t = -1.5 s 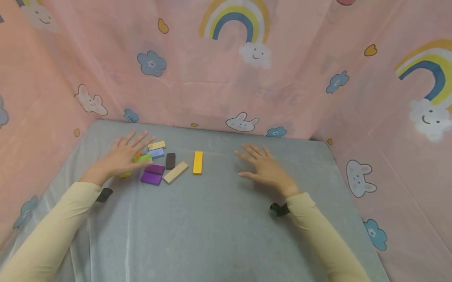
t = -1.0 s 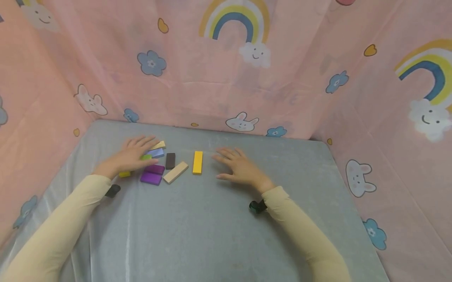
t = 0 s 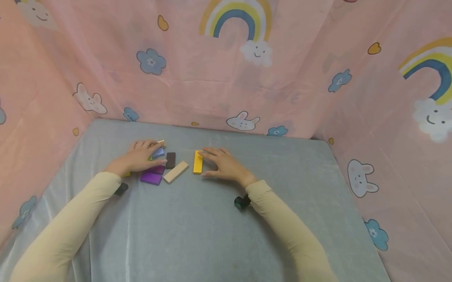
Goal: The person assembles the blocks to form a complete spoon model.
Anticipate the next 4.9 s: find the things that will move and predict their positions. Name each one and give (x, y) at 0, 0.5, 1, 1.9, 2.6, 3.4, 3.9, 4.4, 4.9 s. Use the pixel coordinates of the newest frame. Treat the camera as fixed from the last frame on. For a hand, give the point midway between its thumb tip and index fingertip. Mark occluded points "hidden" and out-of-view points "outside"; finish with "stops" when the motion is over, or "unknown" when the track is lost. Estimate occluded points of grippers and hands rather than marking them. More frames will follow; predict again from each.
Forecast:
long golden-yellow block: (198, 162) (198, 162) (198, 162) (206, 161) (232, 171) (239, 178) stops
right hand: (207, 163) (206, 163) (206, 161) (216, 160) (241, 170) (248, 178) (247, 179) (246, 180) (246, 188)

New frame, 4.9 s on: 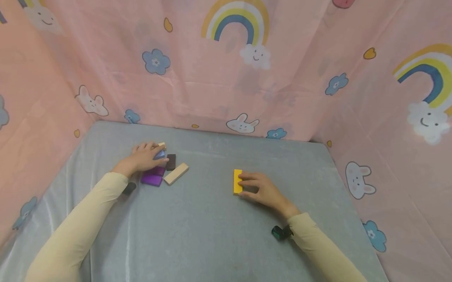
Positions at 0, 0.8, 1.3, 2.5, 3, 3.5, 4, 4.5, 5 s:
short striped wooden block: (161, 145) (161, 145) (157, 146) (158, 146) (165, 144) (180, 140) (209, 146) (226, 153) (236, 162)
left hand: (174, 153) (163, 146) (161, 147) (160, 150) (167, 148) (182, 144) (211, 148) (227, 153) (238, 161)

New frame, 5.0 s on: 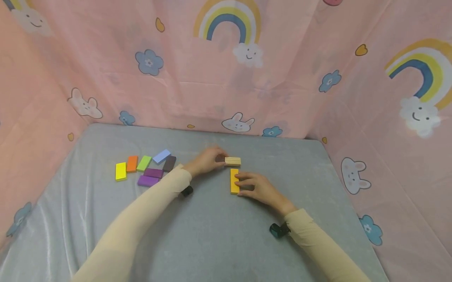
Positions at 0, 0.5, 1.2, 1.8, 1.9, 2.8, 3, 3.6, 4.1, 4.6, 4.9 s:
left hand: (234, 161) (237, 164) (236, 165) (236, 166) (236, 166) (221, 159) (208, 156) (180, 170) (176, 178) (173, 181) (173, 182)

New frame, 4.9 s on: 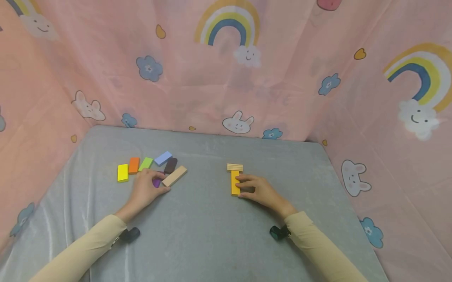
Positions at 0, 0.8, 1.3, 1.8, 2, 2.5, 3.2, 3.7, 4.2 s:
long plain wooden block: (175, 176) (176, 176) (178, 177) (188, 172) (194, 169) (211, 159) (232, 158) stops
left hand: (174, 183) (174, 181) (174, 178) (184, 172) (190, 170) (208, 159) (230, 156) stops

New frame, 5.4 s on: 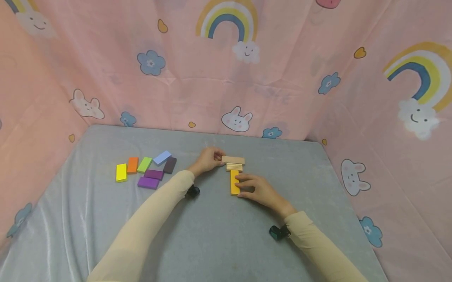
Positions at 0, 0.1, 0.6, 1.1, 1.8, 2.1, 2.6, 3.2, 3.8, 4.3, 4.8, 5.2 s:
light blue block: (162, 157) (162, 157) (162, 157) (162, 157) (162, 157) (162, 157) (163, 157) (163, 159) (168, 152) (199, 167) (227, 195) (237, 203)
left hand: (231, 159) (231, 159) (229, 159) (204, 152) (169, 155) (169, 157) (171, 158) (171, 159) (175, 153) (205, 169) (232, 196) (242, 204)

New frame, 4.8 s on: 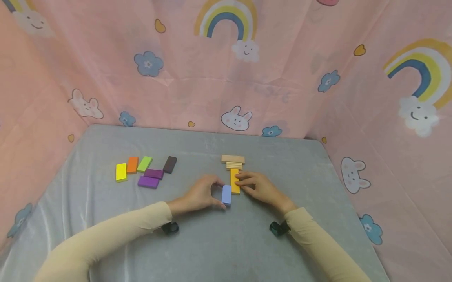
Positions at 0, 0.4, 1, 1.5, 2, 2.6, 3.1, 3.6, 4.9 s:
light blue block: (227, 194) (237, 202) stops
left hand: (232, 196) (242, 203) (241, 203) (241, 203) (241, 203) (241, 203) (231, 188) (194, 160) (177, 164)

